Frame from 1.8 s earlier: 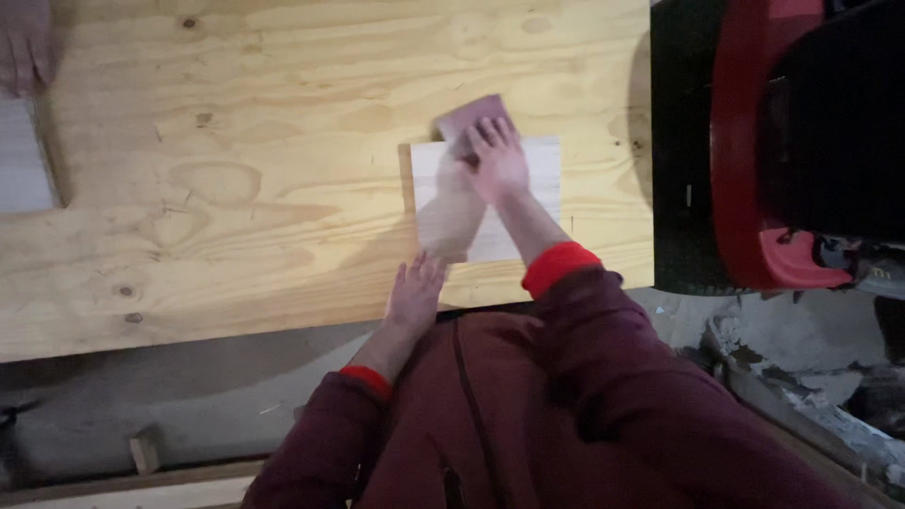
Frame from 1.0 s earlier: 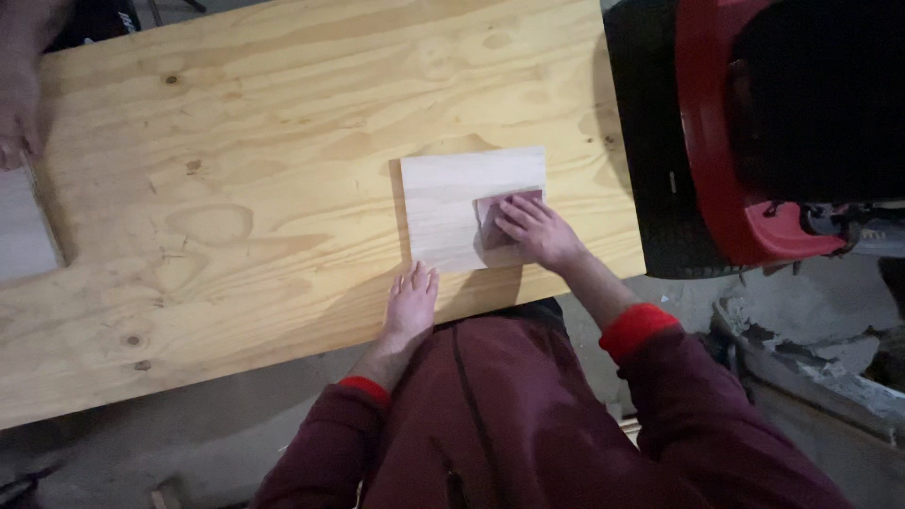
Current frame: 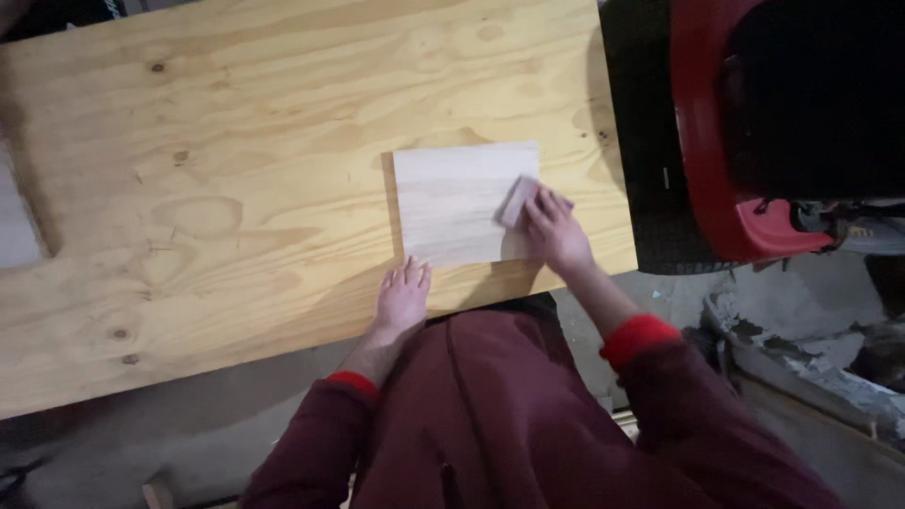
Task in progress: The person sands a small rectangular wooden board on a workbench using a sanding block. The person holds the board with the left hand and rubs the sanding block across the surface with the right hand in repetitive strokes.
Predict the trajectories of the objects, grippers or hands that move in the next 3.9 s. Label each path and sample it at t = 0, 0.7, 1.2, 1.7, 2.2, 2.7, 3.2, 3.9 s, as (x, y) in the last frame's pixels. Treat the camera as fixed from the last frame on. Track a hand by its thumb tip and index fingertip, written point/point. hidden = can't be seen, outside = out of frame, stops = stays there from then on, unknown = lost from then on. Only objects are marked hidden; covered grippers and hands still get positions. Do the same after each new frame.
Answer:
maroon sanding block: (534, 206) (521, 256) (486, 160) (518, 245) (481, 150) (505, 248) (487, 169) (517, 257)
right hand: (528, 229)/(522, 204) (518, 277)/(502, 256) (478, 180)/(472, 164) (516, 263)/(502, 241) (473, 172)/(468, 154) (502, 264)/(488, 246) (478, 191)/(474, 176) (518, 276)/(501, 255)

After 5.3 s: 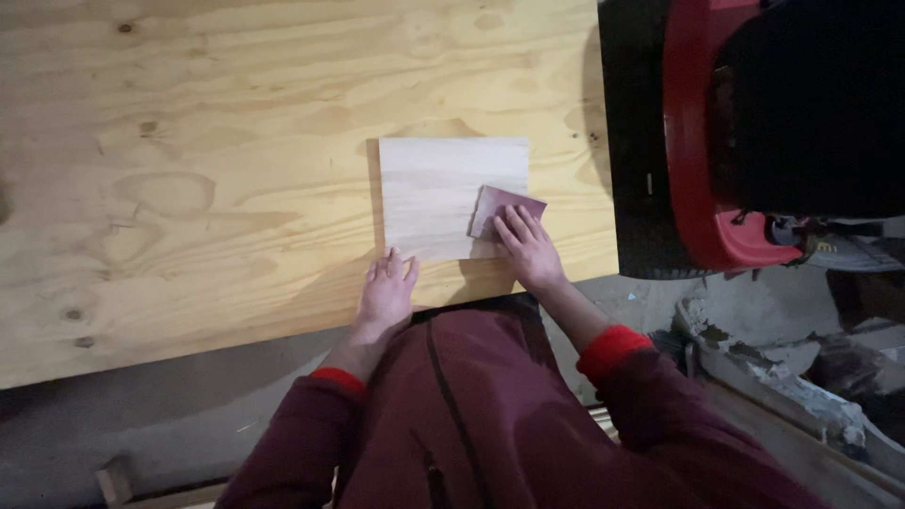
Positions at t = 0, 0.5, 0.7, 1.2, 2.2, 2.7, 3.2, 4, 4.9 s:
maroon sanding block: (506, 216) (503, 166) (505, 184) (519, 214) (496, 213) (503, 224) (462, 180) (491, 159) (386, 181)
small pale wooden board: (455, 198) (448, 187) (448, 189) (450, 206) stops
left hand: (406, 286)/(416, 261) (408, 281)/(419, 257) (408, 279)/(417, 257) (407, 283)/(411, 254) (403, 283)/(410, 257) (390, 281)/(387, 244) (385, 275)/(384, 246) (386, 280)/(381, 247) (341, 324)/(319, 291)
right hand: (501, 244)/(494, 219) (491, 185)/(489, 155) (493, 208)/(490, 177) (502, 240)/(515, 207) (491, 247)/(485, 213) (486, 258)/(475, 217) (446, 213)/(440, 175) (468, 193)/(471, 151) (373, 216)/(362, 181)

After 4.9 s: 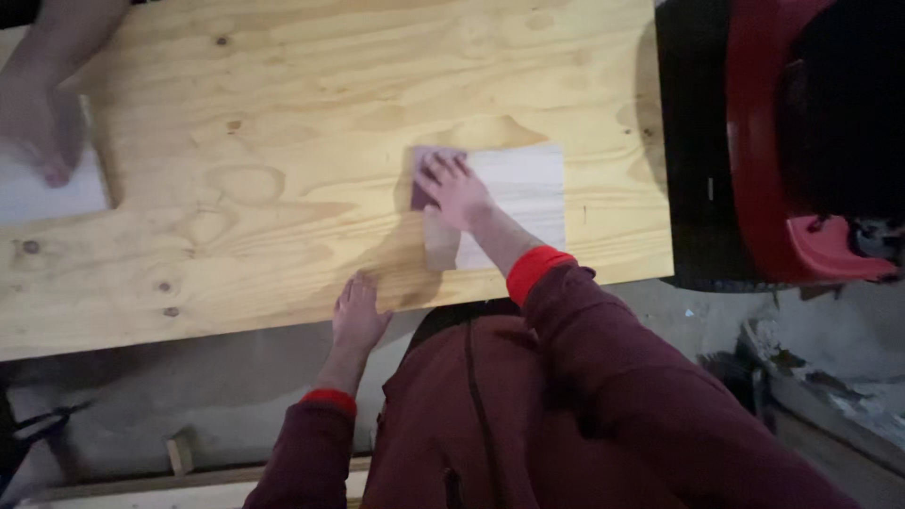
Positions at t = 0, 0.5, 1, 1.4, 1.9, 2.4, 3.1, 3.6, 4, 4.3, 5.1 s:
maroon sanding block: (438, 178) (516, 206) (550, 222) (524, 241) (491, 229) (533, 184) (540, 201) (526, 158) (521, 234) (468, 188) (495, 190)
left hand: (390, 313)/(371, 281) (405, 296)/(381, 275) (440, 267)/(426, 228) (441, 268)/(428, 236) (435, 280)/(430, 255) (435, 299)/(438, 267) stops
right hand: (425, 211)/(416, 178) (498, 238)/(493, 203) (535, 253)/(532, 215) (523, 273)/(508, 250) (500, 264)/(476, 235) (529, 213)/(516, 188) (533, 237)/(531, 204) (520, 194)/(518, 168) (522, 254)/(515, 236) (466, 219)/(459, 201) (492, 222)/(485, 203)

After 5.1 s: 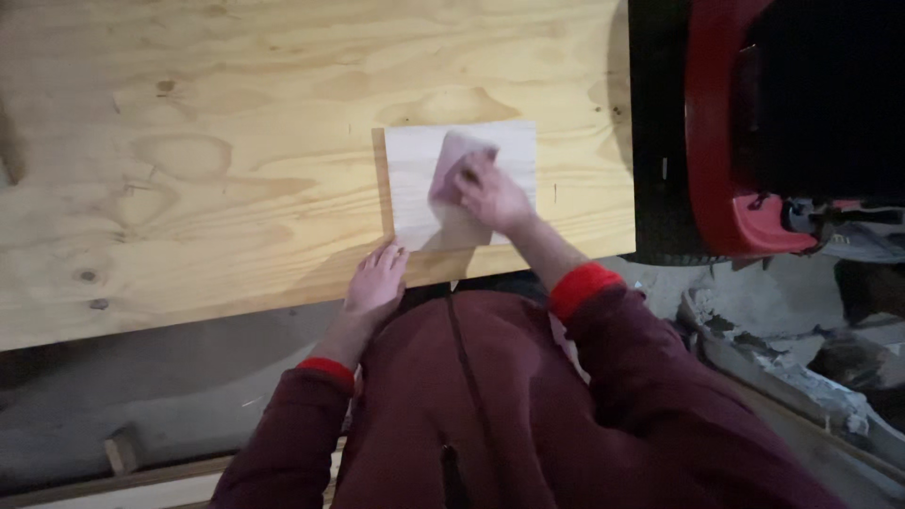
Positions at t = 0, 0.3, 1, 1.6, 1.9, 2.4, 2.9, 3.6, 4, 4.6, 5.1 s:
maroon sanding block: (462, 170) (537, 178) (387, 170) (390, 217) (410, 117) (528, 146) (456, 170) (508, 238) (517, 124) (537, 234) (529, 135)
left hand: (403, 285)/(407, 251) (402, 285)/(406, 252) (399, 292)/(399, 265) (402, 288)/(405, 271) (400, 297)/(401, 260) (400, 288)/(400, 251) stops
right hand: (459, 204)/(452, 184) (524, 206)/(522, 184) (395, 197)/(383, 177) (403, 235)/(389, 225) (413, 149)/(403, 126) (520, 175)/(517, 152) (457, 194)/(443, 175) (507, 260)/(500, 241) (507, 155)/(511, 125) (530, 258)/(529, 231) (518, 162)/(526, 129)

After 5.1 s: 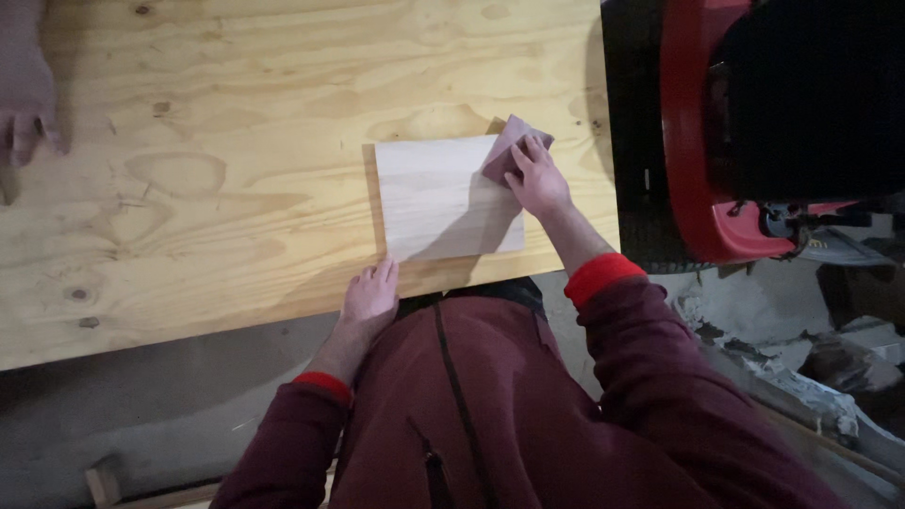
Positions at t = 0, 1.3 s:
maroon sanding block: (516, 153) (513, 245)
right hand: (506, 178)/(512, 147) (518, 262)/(501, 249)

